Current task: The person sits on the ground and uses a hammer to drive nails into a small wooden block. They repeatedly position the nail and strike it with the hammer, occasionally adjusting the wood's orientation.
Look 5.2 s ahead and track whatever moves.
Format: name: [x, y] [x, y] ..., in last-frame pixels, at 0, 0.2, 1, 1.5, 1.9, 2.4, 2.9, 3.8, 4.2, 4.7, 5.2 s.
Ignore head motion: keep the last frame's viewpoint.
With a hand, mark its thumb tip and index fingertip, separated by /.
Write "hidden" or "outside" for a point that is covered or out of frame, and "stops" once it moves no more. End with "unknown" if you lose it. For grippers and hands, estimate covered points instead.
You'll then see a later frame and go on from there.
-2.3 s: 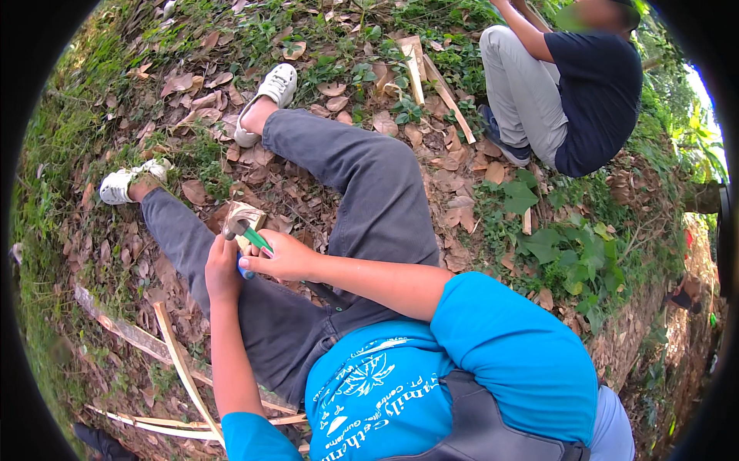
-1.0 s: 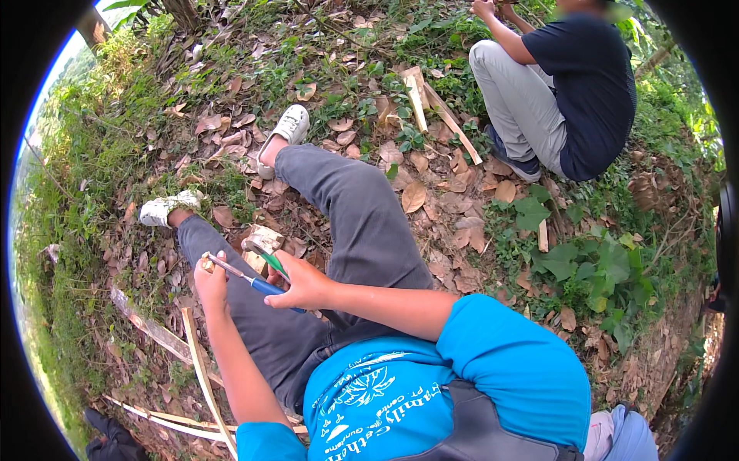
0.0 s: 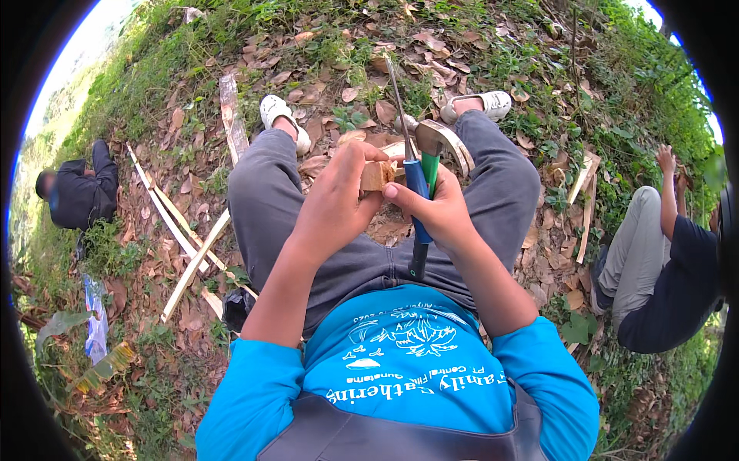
claw hammer with green and black handle: [428, 180] [407, 169] [470, 95] [485, 115] [464, 163] [429, 169] [420, 158] [386, 143] [428, 134] [413, 135] [391, 135]
blue-handled chisel: [413, 167] [389, 158] [436, 80] [463, 102] [452, 160] [419, 170] [418, 161] [390, 145] [413, 145] [409, 146] [394, 146]
small wooden block: [374, 176] [352, 175] [386, 104] [380, 159] [377, 169] [379, 172] stops
left hand: [381, 187]/[376, 156] [356, 182]/[343, 158] [407, 120]/[379, 92] [383, 167]/[375, 156] [383, 172]/[374, 162] [388, 175]/[373, 169] stops
right hand: [386, 190]/[390, 166] [357, 180]/[367, 160] [406, 100]/[433, 101] [468, 112]/[466, 97] [454, 165]/[452, 149] [422, 171]/[426, 164] [426, 160]/[417, 145] [398, 147]/[381, 132] [417, 142]/[407, 124] [415, 142]/[399, 121] [401, 143]/[386, 125]

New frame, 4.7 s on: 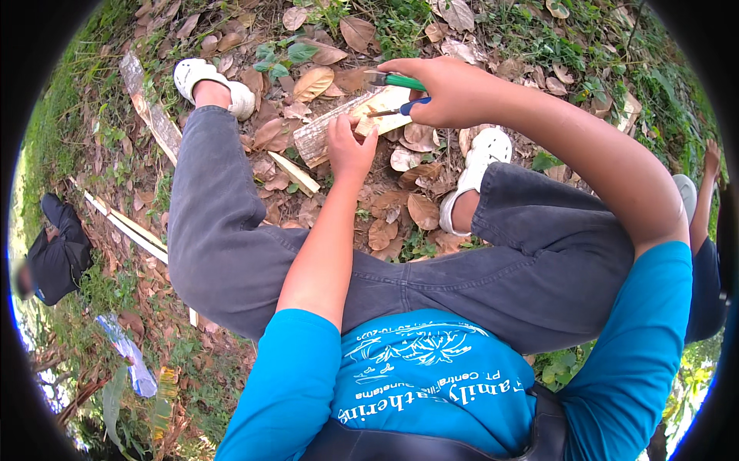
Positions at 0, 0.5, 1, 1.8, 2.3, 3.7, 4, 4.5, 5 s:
claw hammer with green and black handle: [411, 84] [374, 93] [420, 88] [372, 116] [491, 69] [510, 134] stops
blue-handled chisel: [408, 108] [383, 115] [406, 111] [437, 87] [453, 76] [499, 145] stops
small wooden block: [364, 124] [367, 124] [364, 124] [360, 127] [328, 79] [360, 99] [388, 91] [463, 74] [482, 64]
long hollow wooden box: [352, 123] [352, 123] [352, 123] [352, 123] [352, 123] [352, 123] [352, 123] [378, 108] [348, 75]
left hand: [375, 129]/[356, 125] [376, 130]/[357, 123] [375, 128]/[356, 124] [373, 124]/[356, 121] [334, 85]/[320, 78] [397, 97]/[361, 80] [394, 109]/[369, 67] [398, 134]/[386, 73] [378, 113]/[342, 48]
right hand: [420, 110]/[384, 67] [397, 118]/[364, 79] [421, 113]/[394, 71] [412, 134]/[367, 100] [464, 83]/[463, 39] [425, 41]/[439, 35] [408, 117]/[395, 61] [460, 95]/[458, 74] [490, 84]/[476, 59]

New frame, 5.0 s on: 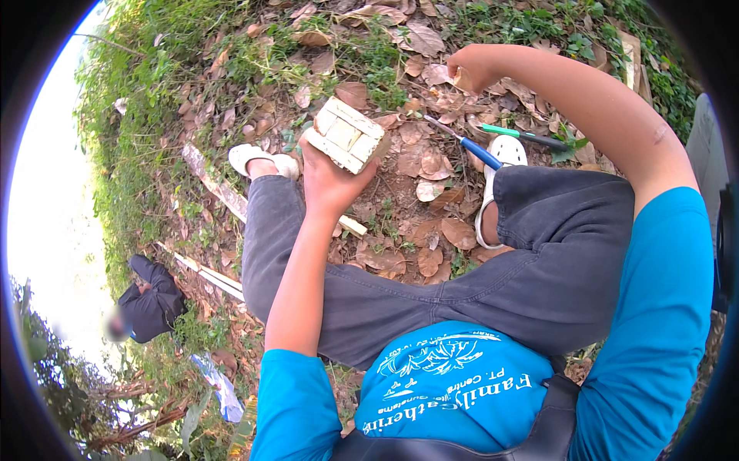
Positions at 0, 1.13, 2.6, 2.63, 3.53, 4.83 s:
small wooden block: [460, 78] [344, 109] [389, 150] [386, 151] [367, 192] [337, 164]
long hollow wooden box: [345, 138] [308, 136] [385, 166] [385, 167] [379, 199] [358, 171]
left hand: [376, 162]/[325, 123] [261, 158]/[290, 133] [366, 174]/[399, 167] [366, 177]/[401, 171] [367, 208]/[362, 175] [351, 165]/[327, 156]
right hand: [474, 94]/[454, 75] [349, 129]/[346, 93] [387, 170]/[400, 134] [385, 174]/[397, 137] [367, 190]/[379, 176] [452, 140]/[456, 128]

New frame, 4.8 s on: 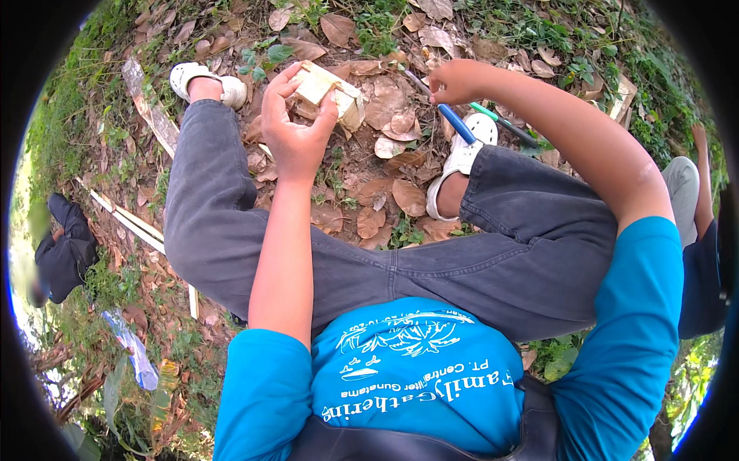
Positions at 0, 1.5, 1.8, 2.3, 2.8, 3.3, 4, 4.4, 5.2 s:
claw hammer with green and black handle: [499, 120] [494, 114] [484, 108] [495, 59] [578, 82] [487, 167] [327, 200] [366, 160] [369, 137]
small wooden block: [312, 88] [326, 75] [327, 76] [348, 80] [377, 77] [311, 89] [298, 106] [312, 106] [327, 90]
long hollow wooden box: [335, 101] [345, 100] [346, 98] [358, 97] [383, 102] [335, 113] [326, 125] [331, 127] [339, 117]
left hand: [328, 93]/[303, 75] [339, 86]/[310, 72] [343, 89]/[314, 74] [363, 100]/[338, 79] [382, 95]/[365, 61] [325, 100]/[306, 75] [311, 117]/[293, 93] [323, 119]/[304, 96] [330, 106]/[316, 78]
right hand: [432, 103]/[438, 92] [470, 110]/[479, 99] [468, 111]/[475, 97] [486, 57]/[497, 47] [615, 13]/outside [448, 121]/[436, 64] [339, 155]/[324, 103] [369, 139]/[366, 98] [350, 119]/[369, 77]

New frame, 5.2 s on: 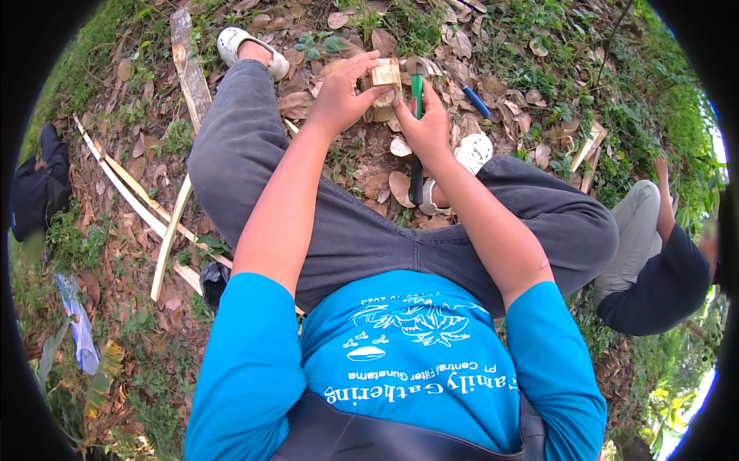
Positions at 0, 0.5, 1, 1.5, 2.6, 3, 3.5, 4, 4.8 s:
claw hammer with green and black handle: [417, 109] [416, 112] [413, 105] [411, 106] [413, 103] [451, 69] [433, 98] [439, 99] [479, 76]
small wooden block: [385, 74] [385, 72] [379, 74] [376, 68] [377, 72] [381, 74] [377, 74] [399, 88] [443, 65]
long hollow wooden box: [385, 99] [384, 97] [385, 96] [382, 95] [383, 97] [380, 96] [382, 92] [389, 84] [405, 73]
left hand: [383, 87]/[380, 62] [383, 85]/[380, 59] [380, 84]/[384, 57] [371, 84]/[373, 55] [377, 83]/[378, 59] [379, 87]/[380, 62] [379, 97]/[370, 60] [389, 110]/[392, 69] [400, 92]/[391, 50]
right hand: [393, 103]/[412, 77] [393, 101]/[412, 78] [391, 102]/[409, 78] [388, 102]/[409, 77] [388, 100]/[411, 74] [443, 60]/[444, 34] [415, 94]/[424, 77] [401, 104]/[414, 83] [443, 78]/[456, 68]

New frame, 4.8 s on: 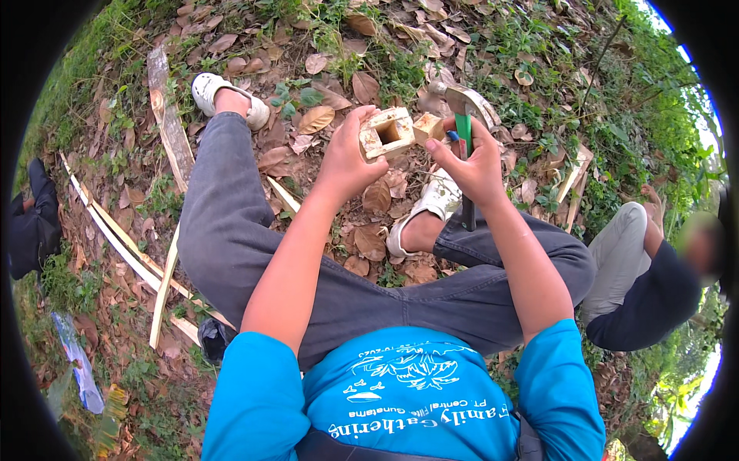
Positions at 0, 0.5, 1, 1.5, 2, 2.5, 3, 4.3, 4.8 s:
claw hammer with green and black handle: [465, 138] [427, 130] [421, 113] [434, 135] [446, 157] [452, 160] [442, 141] [460, 162] [466, 136]
small wooden block: [427, 128] [402, 138] [399, 122] [395, 109] [414, 159] [418, 154] [408, 135] [403, 117] [405, 116]
long hollow wooden box: [387, 135] [386, 145] [386, 136] [393, 144] [399, 158] [398, 154] [393, 147] [400, 144] [402, 141]
left hand: [383, 157]/[371, 110] [390, 165]/[380, 117] [391, 145]/[381, 109] [390, 127]/[383, 101] [396, 172]/[402, 148] [400, 169]/[407, 141] [399, 152]/[400, 123] [399, 129]/[392, 105] [400, 129]/[394, 104]
right hand: [427, 144]/[441, 129] [405, 150]/[406, 126] [404, 133]/[407, 109] [409, 112]/[410, 102] [425, 165]/[428, 156] [424, 171]/[433, 149] [417, 149]/[423, 129] [448, 158]/[444, 143] [458, 141]/[464, 106]

